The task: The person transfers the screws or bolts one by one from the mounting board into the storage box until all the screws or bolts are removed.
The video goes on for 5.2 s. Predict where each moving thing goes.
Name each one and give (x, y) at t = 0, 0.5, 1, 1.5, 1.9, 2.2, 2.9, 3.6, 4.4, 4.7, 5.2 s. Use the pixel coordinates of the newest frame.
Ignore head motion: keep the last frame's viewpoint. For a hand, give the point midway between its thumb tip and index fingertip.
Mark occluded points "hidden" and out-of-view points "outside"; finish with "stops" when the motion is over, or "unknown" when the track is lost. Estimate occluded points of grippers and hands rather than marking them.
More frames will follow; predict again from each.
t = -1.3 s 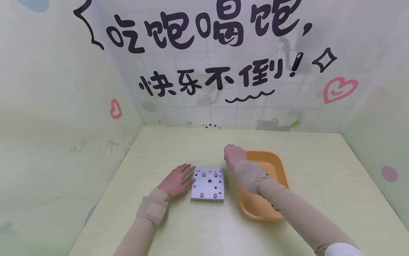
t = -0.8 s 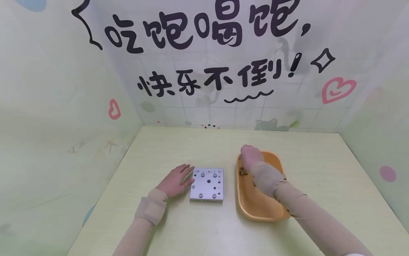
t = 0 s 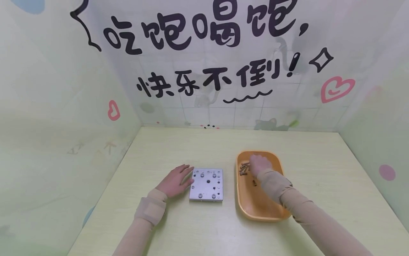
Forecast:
right hand: (247, 166) (246, 166) (248, 166) (242, 158) (232, 156) (220, 159) unknown

